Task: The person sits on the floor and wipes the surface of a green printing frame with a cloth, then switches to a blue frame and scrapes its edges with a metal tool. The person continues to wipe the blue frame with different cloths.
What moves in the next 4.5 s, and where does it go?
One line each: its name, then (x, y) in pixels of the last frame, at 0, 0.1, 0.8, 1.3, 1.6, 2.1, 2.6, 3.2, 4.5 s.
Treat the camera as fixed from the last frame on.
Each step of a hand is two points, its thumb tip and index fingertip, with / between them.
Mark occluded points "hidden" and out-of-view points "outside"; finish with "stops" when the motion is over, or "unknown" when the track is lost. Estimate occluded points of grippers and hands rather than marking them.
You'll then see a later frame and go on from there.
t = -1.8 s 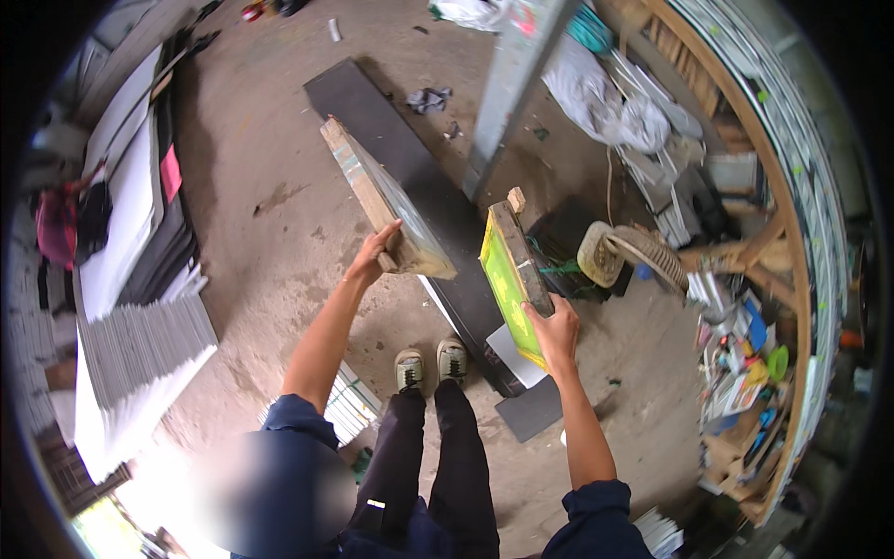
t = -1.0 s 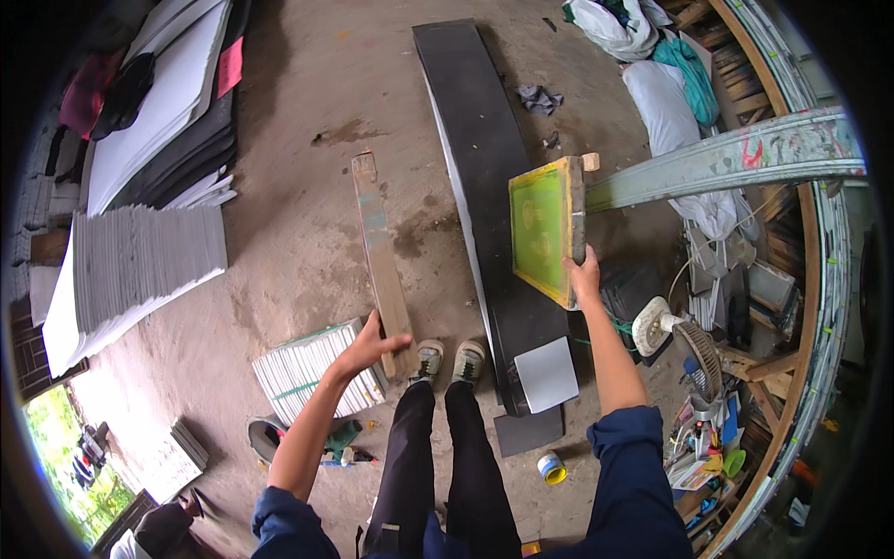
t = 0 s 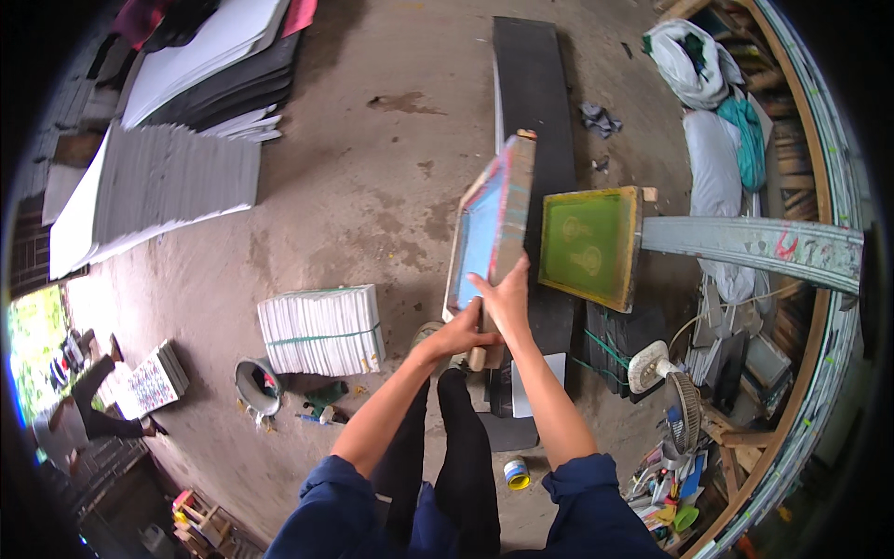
blue-mesh wooden printing frame: (489, 240) (483, 246) (475, 424) (400, 540) (338, 531) (317, 525) (300, 497) (311, 446) (341, 381)
left hand: (500, 340)/(487, 296) (498, 349)/(489, 305) (297, 435)/(287, 386) (274, 536)/(285, 498) (257, 519)/(265, 516) (240, 503)/(248, 505) (239, 471)/(246, 474) (262, 433)/(269, 437) (313, 391)/(291, 377)
right hand: (476, 277)/(519, 251) (476, 286)/(518, 259) (516, 545)/(543, 531) outside outside/(348, 558) outside/(327, 552) (347, 538)/(313, 523) (352, 474)/(332, 458) (349, 389)/(331, 381)

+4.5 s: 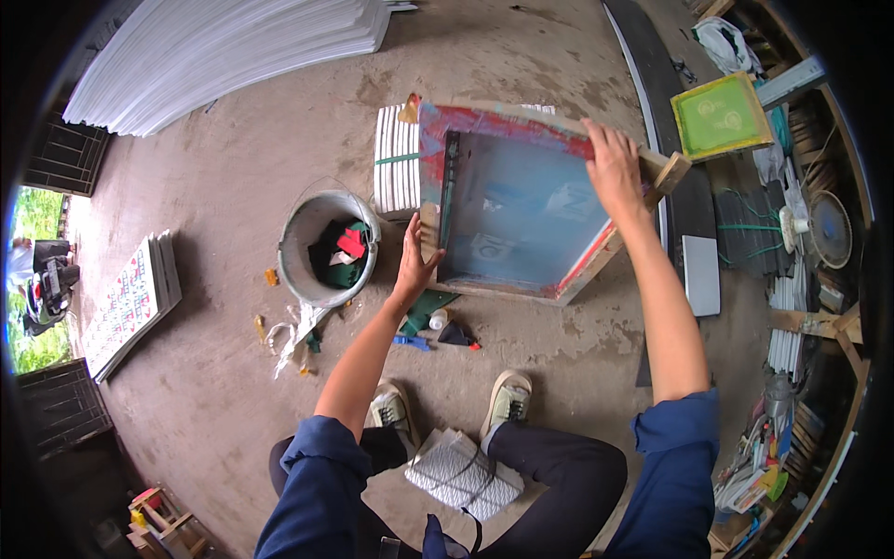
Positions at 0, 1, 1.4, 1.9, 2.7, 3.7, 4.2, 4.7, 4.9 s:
small white bottle: (439, 320) (439, 320) (439, 320) (450, 325) (367, 320) (363, 324) stops
green cloth: (426, 306) (426, 306) (426, 306) (426, 306) (426, 289) (321, 325) (313, 335) stops
black cloth: (455, 334) (455, 334) (455, 334) (459, 334) (420, 315) (329, 328) (325, 359) stops
left hand: (445, 250)/(416, 212) (448, 241)/(420, 211) (409, 306)/(420, 272) (446, 336)/(443, 318) (371, 328)/(358, 318) (313, 340)/(307, 336) (318, 321)/(311, 310) (436, 302)/(421, 271) (441, 303)/(426, 269)
right hand: (591, 161)/(588, 118) (557, 205)/(550, 196) (502, 271)/(498, 263) (467, 337)/(471, 324) (430, 311)/(425, 303) (327, 345)/(313, 326) (442, 272)/(431, 259) (483, 304)/(485, 295) (470, 315)/(469, 298)

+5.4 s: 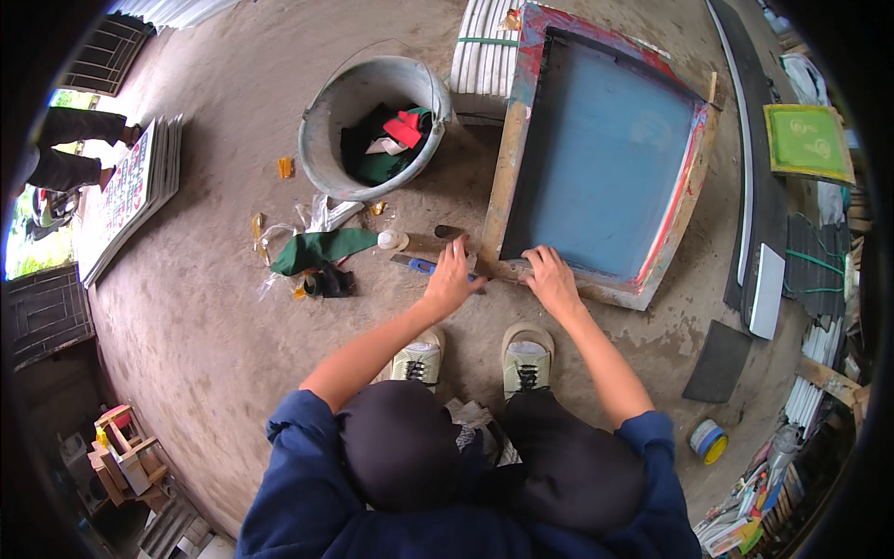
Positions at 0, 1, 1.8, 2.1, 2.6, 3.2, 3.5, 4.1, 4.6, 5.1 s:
left hand: (485, 279)/(468, 232) (498, 280)/(476, 246) (404, 293)/(412, 276) (478, 238)/(471, 228) (492, 221)/(486, 215) (488, 229)/(481, 221) stops
right hand: (527, 278)/(529, 256) (509, 267)/(520, 250) (502, 262)/(508, 254) (505, 254)/(510, 251) (512, 257)/(516, 248) (511, 266)/(518, 265) (506, 268)/(514, 273) (520, 260)/(531, 264) (506, 267)/(518, 271) (543, 271)/(549, 281)

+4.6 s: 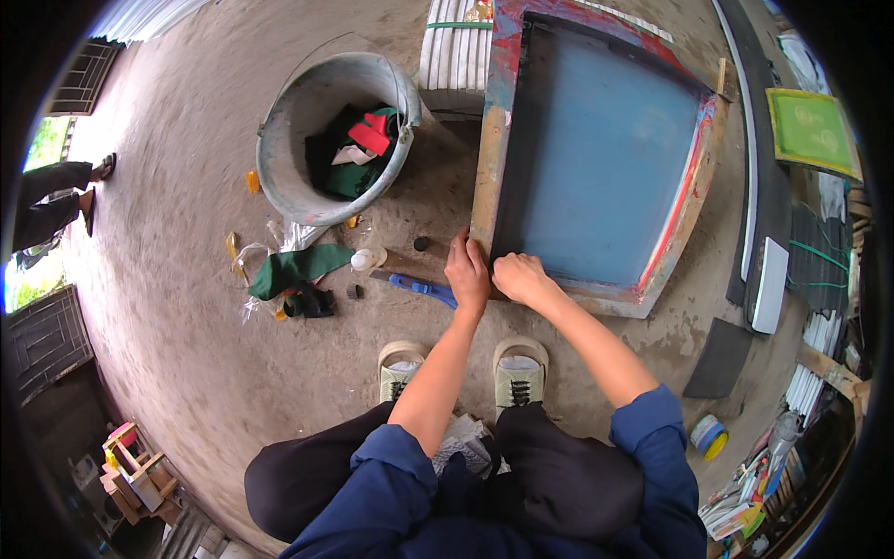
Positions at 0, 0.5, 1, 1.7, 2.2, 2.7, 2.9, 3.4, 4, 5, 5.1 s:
blue-mesh wooden printing frame: (603, 154) (597, 152) (595, 155) (591, 161) (590, 165) (593, 167) (598, 166) (596, 166) (586, 166) (577, 166) (571, 164)
ink-stained tape strip: hidden (524, 276) (563, 285) (576, 303) hidden hidden hidden (546, 287) (602, 314) (612, 307) (579, 299)
left hand: (468, 240)/(465, 227) (471, 241)/(462, 228) (469, 236)/(462, 226) (467, 221)/(453, 203) (498, 249)/(507, 215) (506, 251)/(516, 221) (508, 252)/(522, 223) (512, 259)/(537, 235) (507, 259)/(533, 234) (570, 277)/(584, 246) (570, 279)/(586, 249)
right hand: (492, 274)/(505, 277) (532, 279)/(539, 288) (579, 288)/(576, 302) (607, 270)/(619, 277) (535, 267)/(540, 230) (534, 268)/(532, 251) (529, 274)/(535, 264) (546, 294)/(555, 301) (617, 335)/(622, 340) (571, 289)/(584, 286) (576, 297)/(584, 301)

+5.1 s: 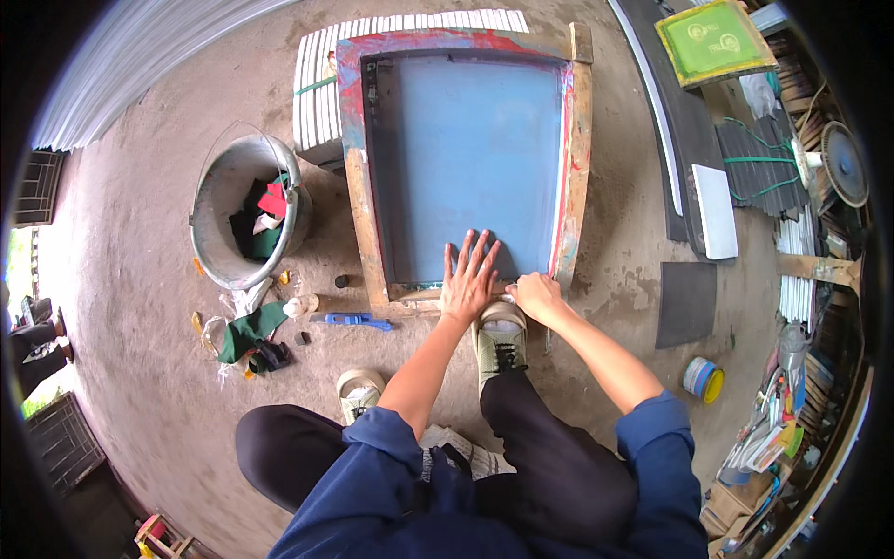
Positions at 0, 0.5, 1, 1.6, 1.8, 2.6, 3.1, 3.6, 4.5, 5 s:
blue-mesh wooden printing frame: (465, 168) (471, 169) (473, 164) (473, 164) (473, 164) (473, 164) (473, 164) (479, 170) (479, 158) (481, 159)
ink-stained tape strip: (513, 289) (564, 314) (594, 215) (297, 311) (242, 330) (244, 307) (258, 311) stops
left hand: (493, 273)/(498, 240) (496, 270)/(503, 241) (507, 230)/(497, 198) (258, 339)/(258, 320) (227, 364)/(219, 347) (253, 327)/(256, 328) (333, 321)/(330, 314) (388, 298)/(376, 286) stops
right hand: (507, 288)/(518, 290) (567, 318)/(572, 323) (614, 239)/(622, 244) (325, 177)/(329, 178) (316, 224)/(319, 227) (352, 256)/(351, 248) (486, 247)/(486, 241) (417, 291)/(418, 288) (405, 295)/(409, 284) (409, 287)/(410, 277)

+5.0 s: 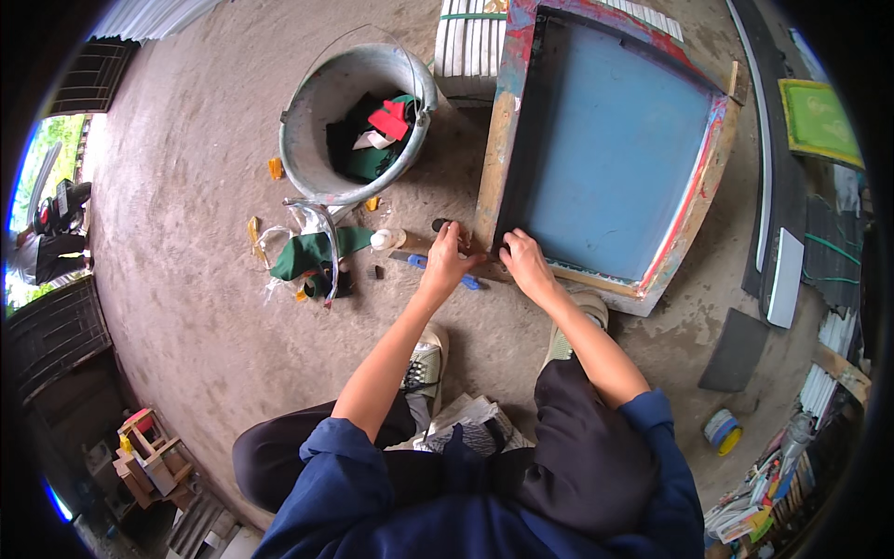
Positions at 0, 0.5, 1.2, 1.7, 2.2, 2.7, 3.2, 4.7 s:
ink-stained tape strip: hidden hidden hidden hidden (521, 230) (558, 205) (572, 215) (546, 85)
left hand: (482, 258)/(464, 238) (485, 258)/(465, 239) (481, 259)/(462, 240) (490, 196)/(476, 177) (486, 185)/(477, 159) (491, 180)/(489, 147) (528, 134)/(523, 94) (526, 45)/(529, 11)
right hand: (502, 251)/(505, 242) (499, 257)/(503, 245) (549, 218)/(554, 213) (507, 249)/(508, 249) (543, 238)/(548, 240) (616, 239)/(635, 216) (527, 185)/(529, 188) (534, 72)/(537, 84)

